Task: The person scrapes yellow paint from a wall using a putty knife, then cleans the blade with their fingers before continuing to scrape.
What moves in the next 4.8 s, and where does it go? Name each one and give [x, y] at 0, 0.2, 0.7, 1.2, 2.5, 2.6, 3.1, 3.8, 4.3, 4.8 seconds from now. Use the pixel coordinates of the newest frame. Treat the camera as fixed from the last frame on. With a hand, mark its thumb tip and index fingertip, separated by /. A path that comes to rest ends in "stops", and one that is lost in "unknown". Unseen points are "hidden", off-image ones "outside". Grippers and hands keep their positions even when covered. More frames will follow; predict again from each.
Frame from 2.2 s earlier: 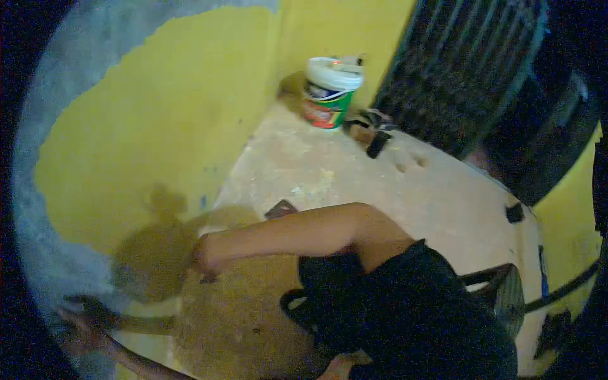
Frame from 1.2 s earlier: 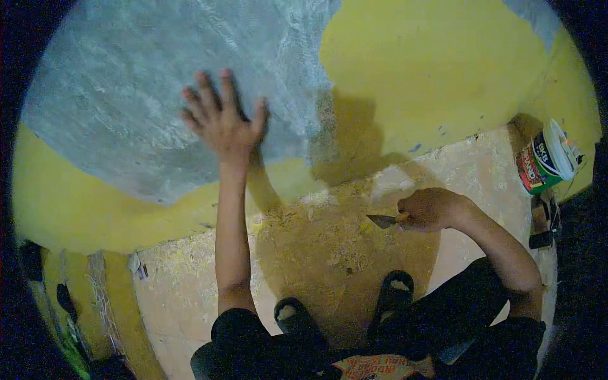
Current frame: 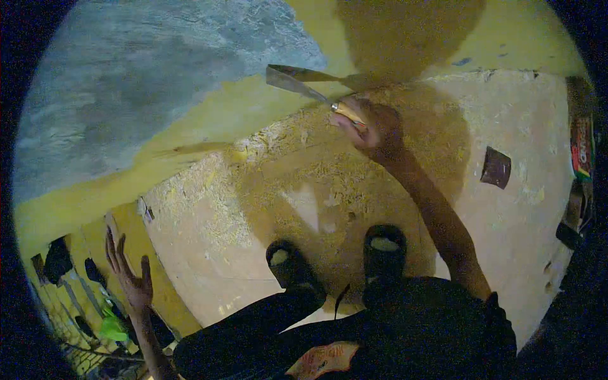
putty knife with yellow handle: [323, 100] [329, 98] [318, 100] [324, 76] [294, 101] [320, 95] [303, 98] [305, 103] stops
left hand: [141, 256]/[121, 233] [151, 261]/[136, 240] [160, 244]/[152, 224] [177, 249]/[173, 232] [180, 248]/[180, 234] [177, 246]/[176, 232] [182, 244]/[183, 230] stops
right hand: [339, 124]/[343, 107] [339, 120]/[344, 101] [331, 116]/[335, 98] [338, 103]/[344, 85] [314, 125]/[322, 110] [325, 122]/[333, 109] [320, 121]/[326, 109] [312, 124]/[316, 118] [313, 128]/[318, 121] [314, 125]/[318, 116]

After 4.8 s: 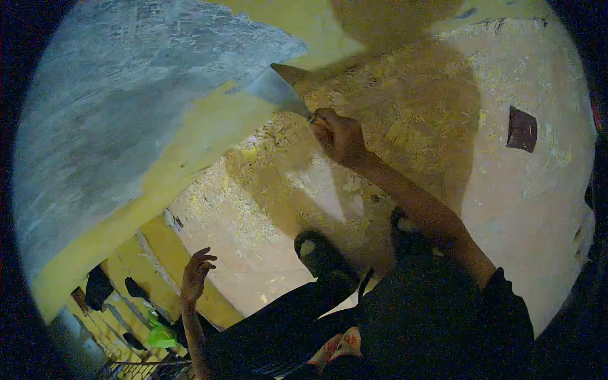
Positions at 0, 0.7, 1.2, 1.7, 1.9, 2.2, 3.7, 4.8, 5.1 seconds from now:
putty knife with yellow handle: [297, 105] [290, 105] [287, 109] [272, 113] [294, 104] [296, 103] [284, 107] [283, 104] [289, 96]
right hand: [311, 128]/[315, 116] [305, 126]/[312, 116] [303, 131]/[307, 121] [294, 134]/[296, 125] [298, 127]/[306, 117] [300, 127]/[307, 114] [299, 131]/[306, 119] [314, 123]/[322, 103] [311, 114]/[326, 109]

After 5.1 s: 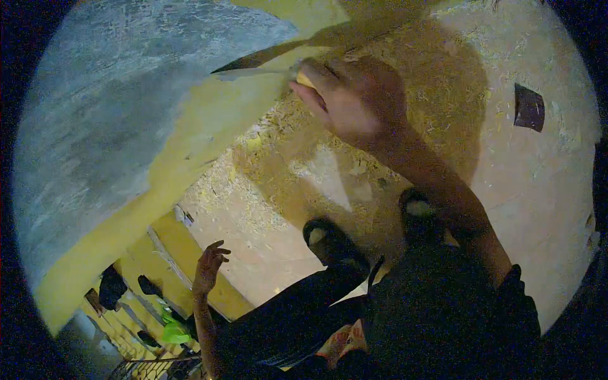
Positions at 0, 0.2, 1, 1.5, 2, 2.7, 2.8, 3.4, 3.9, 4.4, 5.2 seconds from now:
putty knife with yellow handle: [280, 73] [281, 86] [284, 85] [297, 70] [283, 78] [300, 74] [286, 80] [301, 66] [290, 70] [272, 77] [286, 60]
right hand: [303, 89]/[319, 84] [304, 103]/[313, 89] [310, 102]/[322, 98] [318, 91]/[342, 87] [305, 99]/[319, 87] [316, 94]/[331, 86] [311, 96]/[328, 87] [324, 87]/[339, 80] [302, 94]/[316, 86] [295, 96]/[309, 78] [301, 83]/[312, 66]

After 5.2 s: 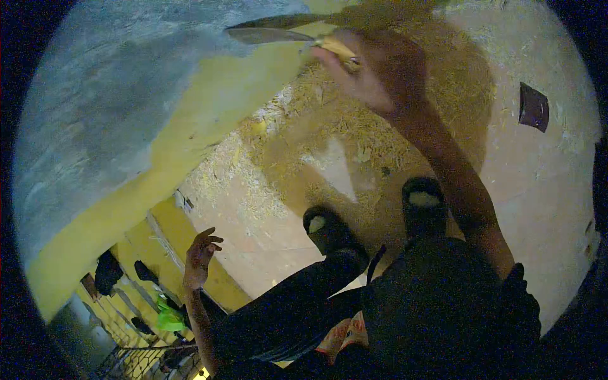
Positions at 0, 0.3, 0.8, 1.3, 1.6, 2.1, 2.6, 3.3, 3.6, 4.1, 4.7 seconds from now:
putty knife with yellow handle: [296, 37] [286, 44] [275, 62] [291, 60] [299, 72] [294, 63] [289, 61] [259, 71] [269, 65] [260, 58] [250, 64]
left hand: [214, 244]/[215, 231] [213, 247]/[214, 233] [216, 246]/[217, 230] [210, 244]/[211, 227] [230, 246]/[232, 227] [266, 70]/[287, 38] [252, 59]/[265, 50] [237, 73]/[252, 66] [241, 65]/[264, 55] [239, 58]/[260, 53] [228, 63]/[255, 55]
right hand: [311, 59]/[322, 44] [302, 74]/[313, 64] [304, 78]/[319, 70] [311, 82]/[325, 74] [323, 90]/[332, 79] [333, 87]/[314, 60] [319, 75]/[301, 60] [307, 76]/[293, 65] [306, 81]/[285, 66] [303, 74]/[286, 61] [294, 73]/[278, 59]

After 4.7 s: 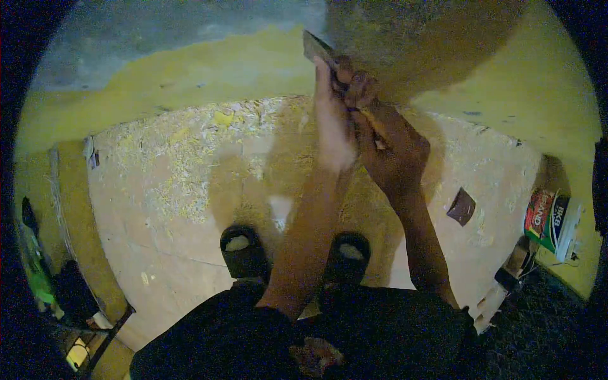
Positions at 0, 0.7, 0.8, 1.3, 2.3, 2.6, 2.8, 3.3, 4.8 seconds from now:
putty knife with yellow handle: [338, 81] [343, 92] [371, 103] [316, 84] [313, 81] [293, 83] [349, 84] [326, 86] [340, 76]
left hand: [317, 59]/[347, 77] [317, 66]/[346, 86] [343, 68]/[373, 92] [285, 55]/[315, 74] [284, 54]/[314, 72] [308, 64]/[333, 80] [315, 59]/[346, 81] [298, 61]/[326, 80] [310, 58]/[332, 82]
right hand: [367, 119]/[370, 101] [364, 130]/[365, 113] [383, 134]/[386, 118] [350, 112]/[343, 95] [342, 119]/[338, 100] [338, 121]/[338, 102] [356, 120]/[359, 99] [347, 122]/[349, 102] [354, 124]/[354, 107]

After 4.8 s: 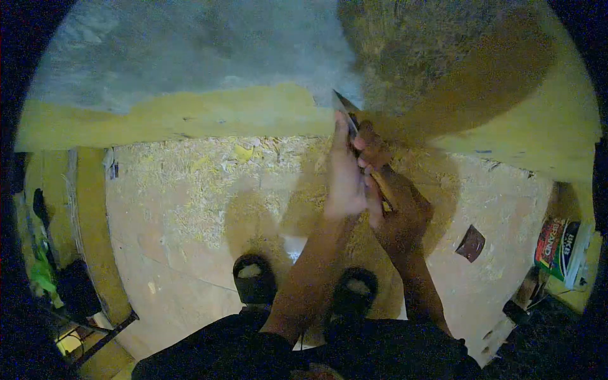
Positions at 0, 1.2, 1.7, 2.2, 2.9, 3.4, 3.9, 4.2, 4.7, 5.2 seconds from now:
putty knife with yellow handle: [354, 131] [338, 130] [354, 141] [348, 137] [336, 135] [338, 135] [340, 132] [320, 128] [340, 134] [344, 132]
left hand: [326, 111]/[346, 137] [333, 121]/[344, 145] [332, 120]/[352, 133] [326, 118]/[347, 137] [318, 119]/[338, 148] [320, 118]/[341, 132] [320, 114]/[348, 126] [305, 111]/[332, 125] [321, 112]/[347, 130] [318, 115]/[348, 126]
right hand: [365, 178]/[366, 163] [368, 181]/[373, 170] [340, 171]/[342, 159] [364, 177]/[367, 167] [356, 185]/[361, 171] [354, 183]/[360, 173] [365, 174]/[367, 163] [354, 167]/[354, 155] [362, 174]/[364, 164] [369, 173]/[370, 165]

